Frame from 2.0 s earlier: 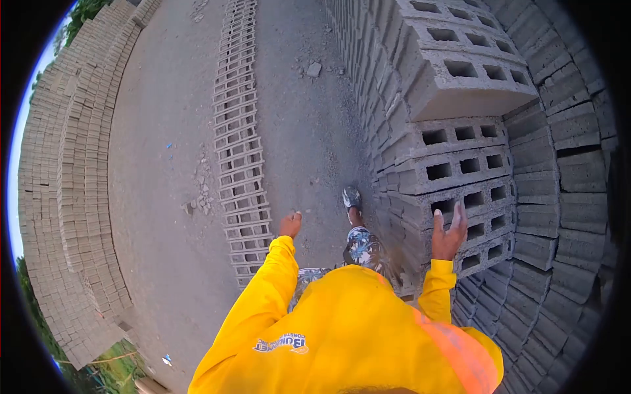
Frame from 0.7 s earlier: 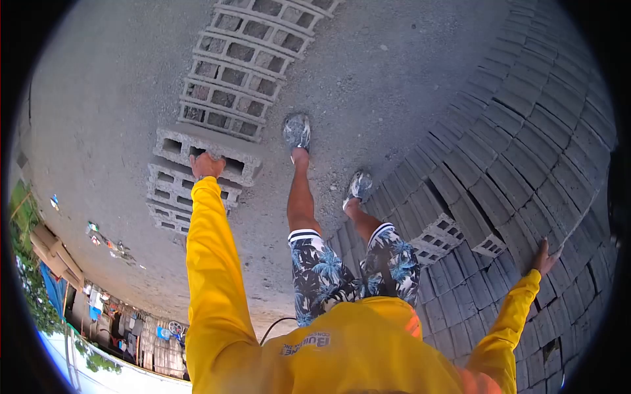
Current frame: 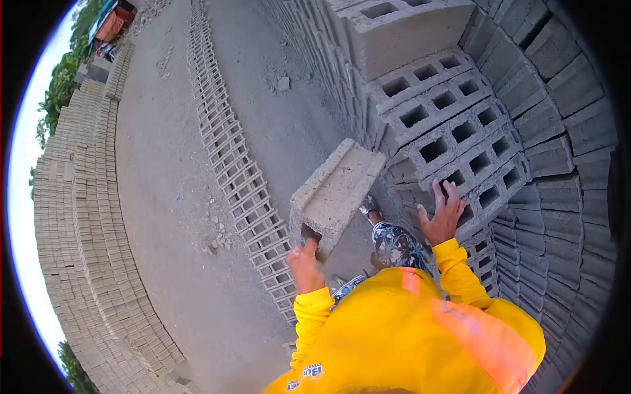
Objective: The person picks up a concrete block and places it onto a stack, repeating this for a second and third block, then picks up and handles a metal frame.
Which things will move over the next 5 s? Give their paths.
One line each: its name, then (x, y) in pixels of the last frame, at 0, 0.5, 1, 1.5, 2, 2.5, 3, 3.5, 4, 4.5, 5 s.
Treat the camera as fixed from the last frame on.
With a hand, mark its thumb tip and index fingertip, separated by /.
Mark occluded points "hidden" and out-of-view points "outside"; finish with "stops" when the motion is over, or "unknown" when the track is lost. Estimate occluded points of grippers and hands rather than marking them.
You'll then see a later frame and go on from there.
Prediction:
gray hollow concrete block: (335, 195) (435, 51) (410, 56) (410, 59) (429, 55) (431, 40) stops
gray hollow concrete block: (304, 341) (304, 341) (304, 341) (304, 341) (304, 341) (304, 341) (304, 341) (308, 336) (323, 319) (372, 209) (483, 89)
left hand: (313, 242)/(315, 244) (420, 33)/(415, 43) (346, 3)/(335, 2) (360, 118)/(358, 108) (351, 87)/(360, 92) (303, 304)/(308, 308) (319, 343)/(315, 346) (318, 336)/(312, 339) (323, 325)/(318, 327) (339, 248)/(337, 272) (469, 60)/(451, 68)
right hand: (421, 209)/(439, 182) (394, 107)/(433, 84) (404, 81)/(432, 81) (420, 72)/(443, 75) (442, 69)/(455, 73) (428, 222)/(443, 200) (434, 212)/(445, 188) (442, 200)/(455, 177) (428, 225)/(437, 208) (433, 231)/(455, 201) (441, 231)/(462, 200)

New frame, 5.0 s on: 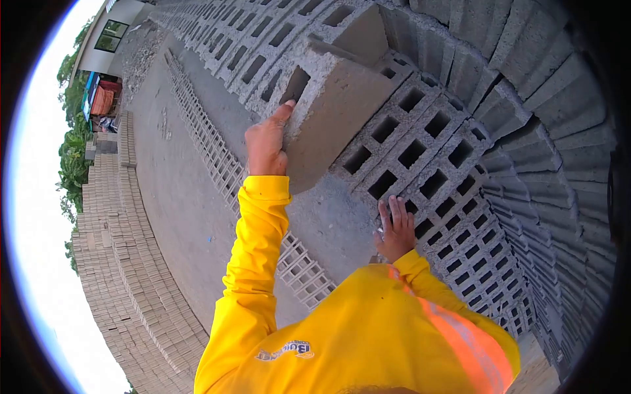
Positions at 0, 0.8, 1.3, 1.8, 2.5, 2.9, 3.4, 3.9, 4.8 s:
gray hollow concrete block: (325, 113) (324, 112) (345, 86) (355, 66) stops
gray hollow concrete block: (344, 347) (344, 347) (344, 347) (344, 347) (344, 347) (344, 347) (348, 340) (351, 322) (368, 160)
left hand: (290, 103)/(290, 113) (296, 182)/(290, 171) (314, 158)/(311, 149) (307, 186)/(310, 185) (362, 348)/(365, 350) (357, 344)/(349, 346) (355, 340)/(349, 342) (349, 332)/(345, 337) (334, 137)/(332, 144)
right hand: (378, 232)/(384, 202) (334, 132)/(374, 98) (358, 100)/(394, 70) (370, 157)/(385, 133) (385, 217)/(396, 195) (394, 199)/(403, 175) (387, 216)/(399, 192) (385, 236)/(391, 216) (389, 243)/(398, 218)

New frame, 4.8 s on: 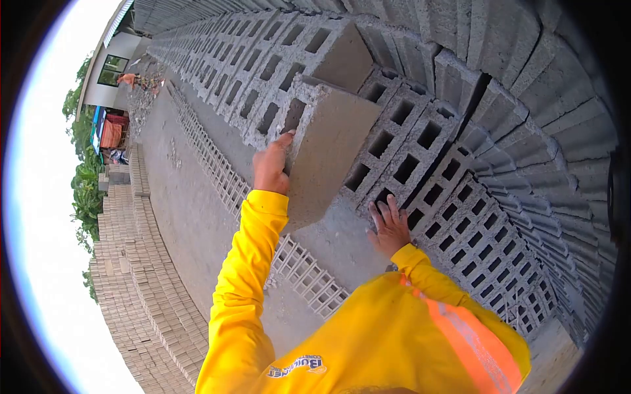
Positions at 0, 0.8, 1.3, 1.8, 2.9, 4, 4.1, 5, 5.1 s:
gray hollow concrete block: (323, 150) (320, 149) (332, 119) (342, 107) hidden (325, 97) stops
gray hollow concrete block: (375, 361) (375, 361) (375, 361) (375, 361) (375, 361) (366, 340) (360, 333) (366, 175) (368, 162)
left hand: (288, 134)/(291, 142) (308, 210)/(302, 199) (317, 183)/(312, 174) (298, 185)/(310, 178) (381, 362)/(374, 364) (368, 346)/(366, 348) (360, 338)/(359, 344) (350, 156)/(350, 173) (366, 159)/(358, 172)
right hand: (370, 231)/(373, 205) (330, 160)/(365, 121) (345, 124)/(378, 92) (352, 136)/(378, 108) (416, 332)/(419, 324) (464, 302)/(470, 295) (434, 306)/(440, 295) (365, 188)/(385, 174) (373, 178)/(388, 171)

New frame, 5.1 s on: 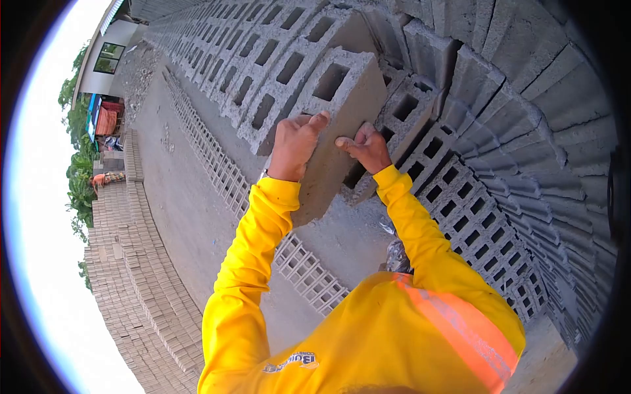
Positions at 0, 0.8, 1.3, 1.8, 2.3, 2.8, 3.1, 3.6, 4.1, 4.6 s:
gray hollow concrete block: (328, 123) (326, 119) (341, 98) (323, 134) stops
gray hollow concrete block: (361, 358) (361, 358) (361, 358) (361, 358) (361, 358) (369, 352) (367, 348) (370, 315) (413, 230) (428, 203)
left hand: (322, 117)/(318, 133) (316, 194)/(309, 180) (316, 175)/(313, 164) (341, 306)/(346, 308) (369, 362)/(367, 363) (377, 350)/(373, 353) (371, 347)/(369, 349) (370, 318)/(369, 326) (415, 231)/(408, 242) (439, 197)/(430, 201)
right hand: (338, 142)/(358, 139) (347, 125)/(367, 124) (360, 97)/(371, 103) (366, 250)/(373, 252) (378, 349)/(383, 345) (395, 334)/(400, 331) (398, 339)/(402, 335) (410, 309)/(414, 303) (427, 233)/(432, 228) (453, 187)/(456, 191)

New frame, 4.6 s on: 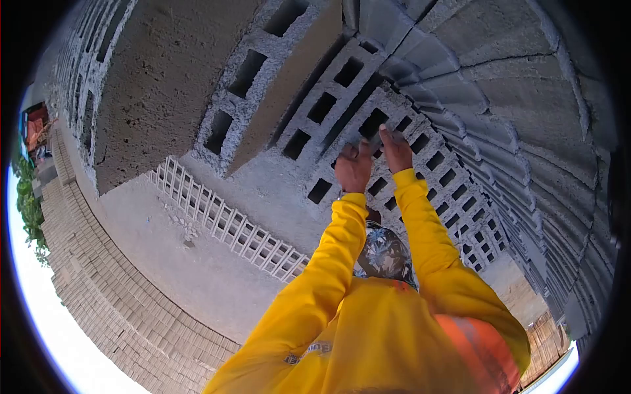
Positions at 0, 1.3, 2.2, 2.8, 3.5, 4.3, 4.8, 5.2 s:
gray hollow concrete block: (350, 148) (363, 136) (357, 134) stops
left hand: (364, 141)/(352, 146) (327, 174)/(328, 182) (315, 254)/(313, 246) (296, 340)/(302, 338) (362, 342)/(365, 338) (359, 365)/(360, 360) (376, 363)/(377, 360) (336, 371)/(338, 368)
right hand: (383, 128)/(389, 131) (371, 125)/(381, 118) (364, 164)/(377, 150) (415, 300)/(422, 295) (430, 287)/(437, 281) (417, 320)/(420, 313) (377, 332)/(382, 327) (331, 351)/(336, 347)

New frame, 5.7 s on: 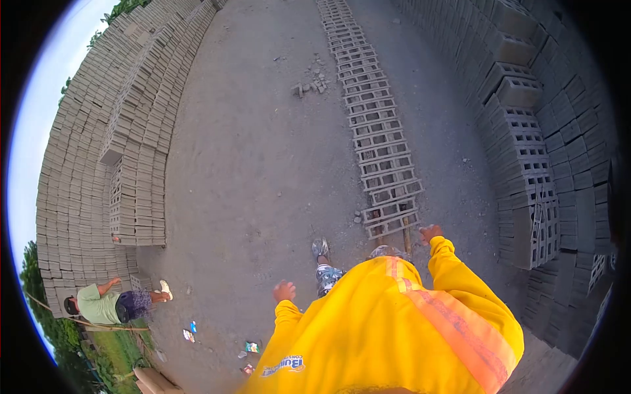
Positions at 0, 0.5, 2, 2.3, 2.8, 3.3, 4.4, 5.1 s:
bunch of ladder-shaped metal frames: (391, 219) (391, 219) (389, 218) (388, 205) (387, 199) (385, 196) (382, 181) (326, 131)
left hand: (284, 281)/(286, 280) (279, 199)/(280, 201) (339, 192)/(340, 191) (340, 191)/(341, 190) (341, 185)/(342, 185) (341, 175)/(341, 177) (341, 165)/(342, 172) (322, 122)/(333, 133)
right hand: (419, 229)/(423, 233) (369, 277)/(369, 284) (362, 217)/(370, 218) (369, 196)/(376, 198) (369, 190)/(376, 192) (363, 185)/(368, 189) (360, 172)/(365, 174) (321, 130)/(327, 130)

